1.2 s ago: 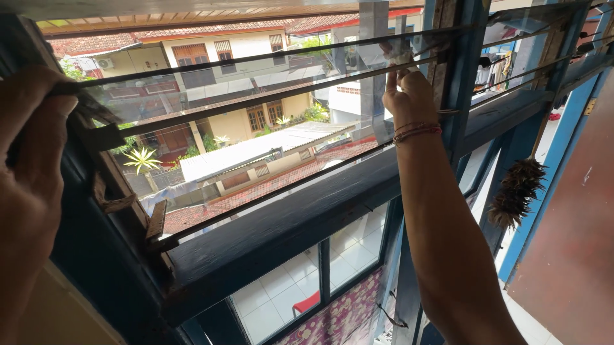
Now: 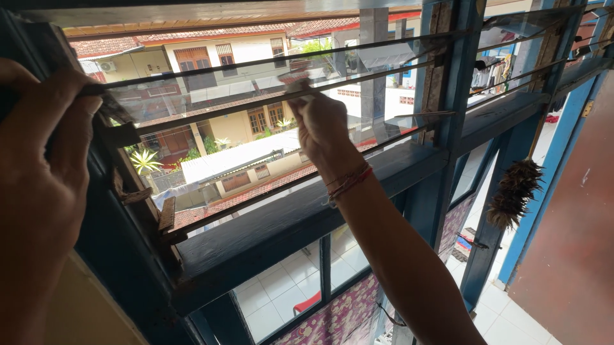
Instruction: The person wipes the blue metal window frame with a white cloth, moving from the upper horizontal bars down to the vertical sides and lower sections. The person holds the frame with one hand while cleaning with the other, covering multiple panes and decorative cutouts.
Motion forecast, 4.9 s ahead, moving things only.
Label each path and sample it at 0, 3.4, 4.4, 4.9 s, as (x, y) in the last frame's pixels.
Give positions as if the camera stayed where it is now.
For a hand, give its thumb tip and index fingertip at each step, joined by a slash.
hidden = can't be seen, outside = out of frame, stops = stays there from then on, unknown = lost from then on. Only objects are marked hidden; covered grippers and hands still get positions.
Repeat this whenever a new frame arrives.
white cloth: (297, 86) (510, 56) outside outside
right hand: (290, 103)/(293, 84) (536, 58)/(534, 66) outside outside

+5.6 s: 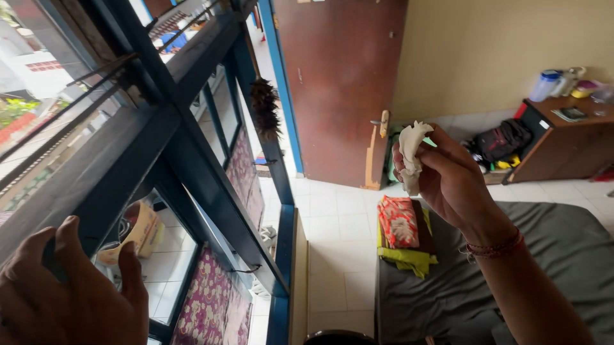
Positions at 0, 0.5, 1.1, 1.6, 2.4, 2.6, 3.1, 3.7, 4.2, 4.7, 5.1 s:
white cloth: (412, 153) (427, 175) (407, 177) (386, 187) (381, 200) (405, 191) (415, 168) (363, 125) (366, 93) (305, 71) (226, 49)
left hand: (119, 250)/(65, 226) (124, 243)/(75, 227) (128, 220)/(60, 224) (104, 251)/(45, 225) (53, 252)/(7, 233) (47, 252)/outside (17, 255)/outside (29, 268)/outside (47, 241)/outside (195, 112)/(158, 100) (180, 90)/(147, 95)
right hand: (415, 152)/(409, 144) (434, 173)/(424, 165) (413, 175)/(409, 166) (390, 181)/(390, 179) (388, 209)/(381, 199) (414, 200)/(405, 188) (417, 175)/(412, 162) (370, 135)/(365, 124) (369, 100)/(364, 90) (313, 86)/(315, 74) (237, 56)/(234, 51)

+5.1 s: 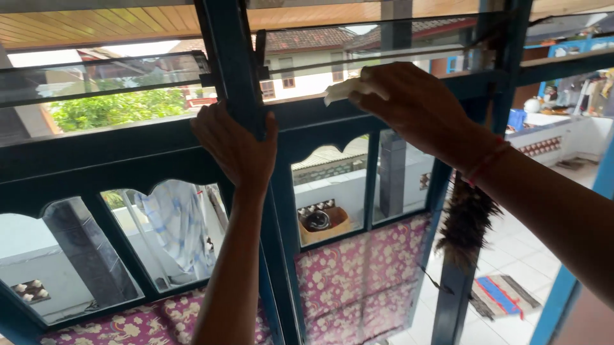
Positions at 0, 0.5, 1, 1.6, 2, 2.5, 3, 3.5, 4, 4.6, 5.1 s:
white cloth: (350, 90) (281, 88) (312, 78) (314, 76) (378, 68) (376, 71) (420, 70) (459, 31) (491, 31) (464, 29) (432, 31)
left hand: (270, 113)/(221, 100) (256, 115)/(230, 104) (253, 117)/(232, 105) (251, 118)/(231, 106) (251, 117)/(232, 105) (250, 117)/(232, 104) (247, 118)/(228, 106) stops
right hand: (376, 106)/(354, 95) (301, 78)/(291, 82) (336, 63)/(319, 69) (332, 62)/(319, 68) (396, 52)/(382, 64) (391, 52)/(380, 62) (451, 70)/(423, 62) (466, 35)/(475, 33) (509, 22)/(503, 30) (475, 30)/(474, 33) (442, 31)/(441, 33)

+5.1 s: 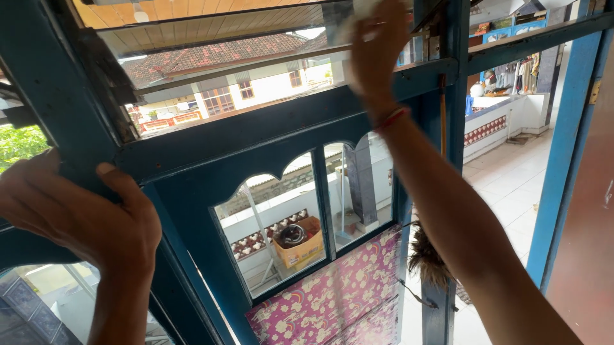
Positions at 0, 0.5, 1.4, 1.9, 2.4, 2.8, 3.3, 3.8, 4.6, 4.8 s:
white cloth: (357, 17) (391, 5) (145, 37) (269, 146) (384, 253) (375, 264) (253, 153) (151, 64) (178, 92) (198, 89)
left hand: (92, 167)/(64, 155) (99, 166)/(67, 154) (93, 167)/(64, 152) (101, 170)/(63, 150) (96, 181)/(61, 156) (139, 192)/(60, 161) (184, 222)/(82, 158) (179, 221)/(81, 162) (180, 222)/(74, 163) (180, 220)/(74, 162)
right hand: (369, 18)/(367, 18) (396, 13)/(398, 15) (143, 46)/(145, 12) (271, 150)/(262, 122) (403, 264)/(372, 216) (387, 283)/(367, 260) (267, 145)/(260, 148) (175, 79)/(156, 63) (199, 103)/(170, 86) (209, 98)/(187, 82)

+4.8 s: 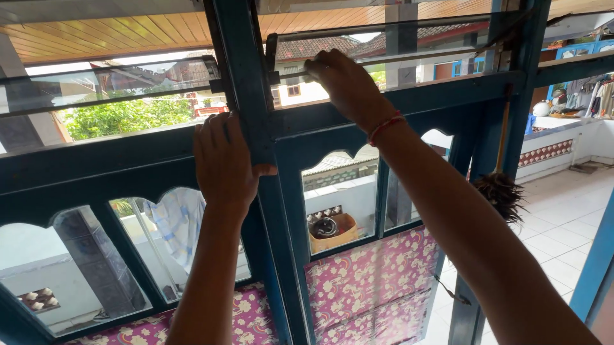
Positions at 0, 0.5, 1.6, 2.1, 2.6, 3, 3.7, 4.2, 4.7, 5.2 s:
white cloth: (311, 75) (398, 62) (481, 54) (525, 42) (530, 60) (499, 67) (434, 79) (365, 88) (292, 100) (298, 103)
right hand: (316, 82)/(306, 69) (403, 70)/(399, 62) (489, 51)/(481, 43) (531, 49)/(523, 31) (530, 72)/(530, 49) (512, 60)/(498, 59) (444, 71)/(438, 68) (364, 80)/(385, 95) (308, 104)/(294, 102) (316, 87)/(295, 101)

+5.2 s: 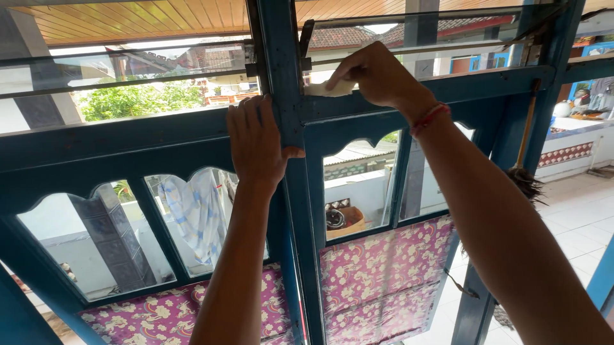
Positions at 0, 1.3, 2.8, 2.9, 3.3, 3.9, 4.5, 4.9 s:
white cloth: (329, 89) (451, 56) hidden outside outside outside (575, 94) (560, 188)
left hand: (313, 152)/(266, 99) (314, 152)/(265, 100) (306, 159)/(259, 104) (306, 159)/(259, 104) (307, 160)/(261, 104) (307, 161)/(260, 105) (301, 158)/(253, 106) (307, 149)/(253, 105)
right hand: (347, 73)/(326, 87) (479, 58)/(464, 56) unknown

